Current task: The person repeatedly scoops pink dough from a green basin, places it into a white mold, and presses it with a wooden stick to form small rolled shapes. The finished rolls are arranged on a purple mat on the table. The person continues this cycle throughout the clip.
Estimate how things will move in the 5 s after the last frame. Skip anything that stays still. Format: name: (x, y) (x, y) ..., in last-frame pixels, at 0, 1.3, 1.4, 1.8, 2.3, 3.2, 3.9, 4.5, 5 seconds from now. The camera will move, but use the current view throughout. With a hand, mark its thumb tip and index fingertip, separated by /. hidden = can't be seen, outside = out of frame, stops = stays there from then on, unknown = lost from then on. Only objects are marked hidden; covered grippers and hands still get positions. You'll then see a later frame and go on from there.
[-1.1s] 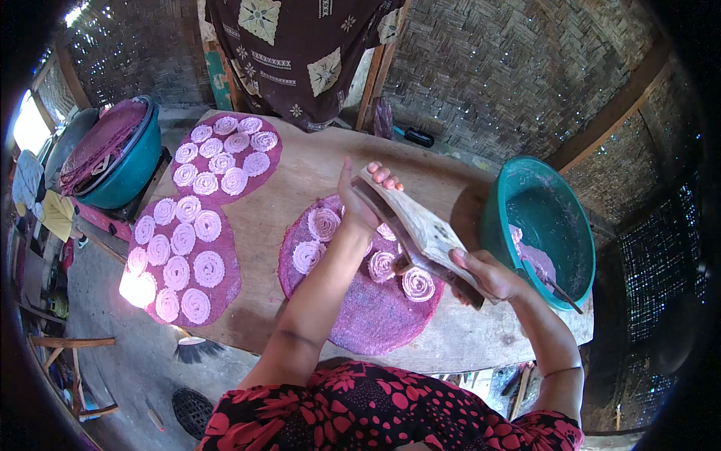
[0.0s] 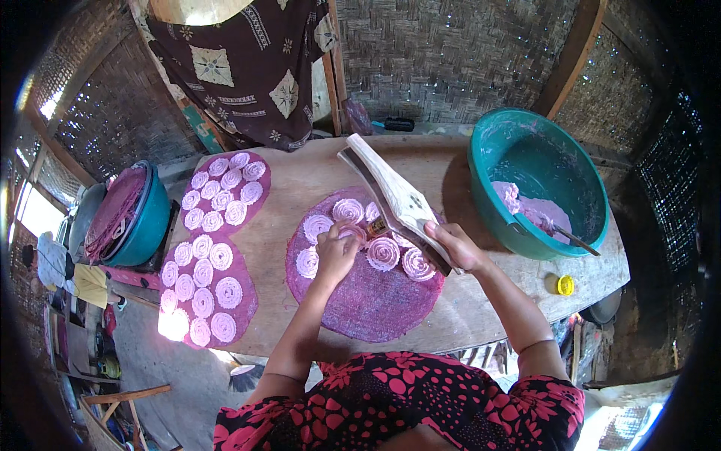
wooden press plunger: (400, 201) (343, 234) (343, 229) (336, 235) (360, 209) (360, 201) (390, 205) (316, 303) (398, 312)
wooden dough mold with metal cylinder: (386, 218) (342, 256) (342, 253) (334, 253) (356, 233) (348, 221) (375, 227) (319, 321) (385, 283)
left hand: (360, 239)/(361, 242) (254, 211)/(270, 215) (253, 208)/(269, 213) (244, 204)/(261, 215) (274, 172)/(310, 176) (314, 237)/(327, 247) (327, 275)/(318, 268) (362, 312)/(364, 289) (393, 301)/(393, 304)
right hand: (428, 222)/(423, 249) (357, 228)/(376, 267) (358, 224)/(381, 260) (356, 233)/(381, 264) (393, 220)/(398, 248) (394, 214)/(393, 248) (425, 225)/(411, 257) (383, 292)/(393, 272) (381, 342)/(329, 322)

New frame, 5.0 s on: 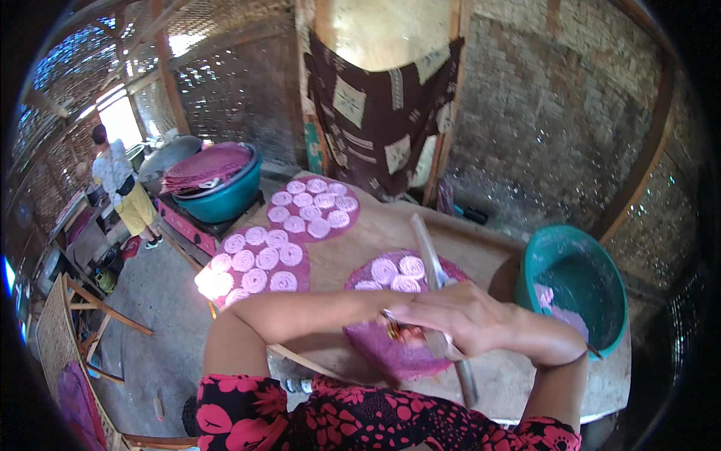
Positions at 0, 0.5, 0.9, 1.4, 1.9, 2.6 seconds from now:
wooden press plunger: (448, 316) (561, 260) (476, 204) hidden hidden hidden
wooden dough mold with metal cylinder: (428, 321) (384, 219) (398, 144) (431, 226) (368, 219) (505, 246)
metal spoon: (590, 348) (590, 348) (590, 348) (587, 320) (574, 316) (616, 301)
left hand: (428, 337)/(426, 341) (408, 233)/(413, 227) (414, 152)/(421, 147) (441, 234)/(444, 219) (383, 218)/(381, 197) (501, 252)/(503, 235)
right hand: (423, 341)/(406, 301) (617, 210)/(615, 212) (531, 256)/(517, 265) (598, 327)/(598, 327) (582, 323)/(583, 323) (618, 315)/(619, 308)

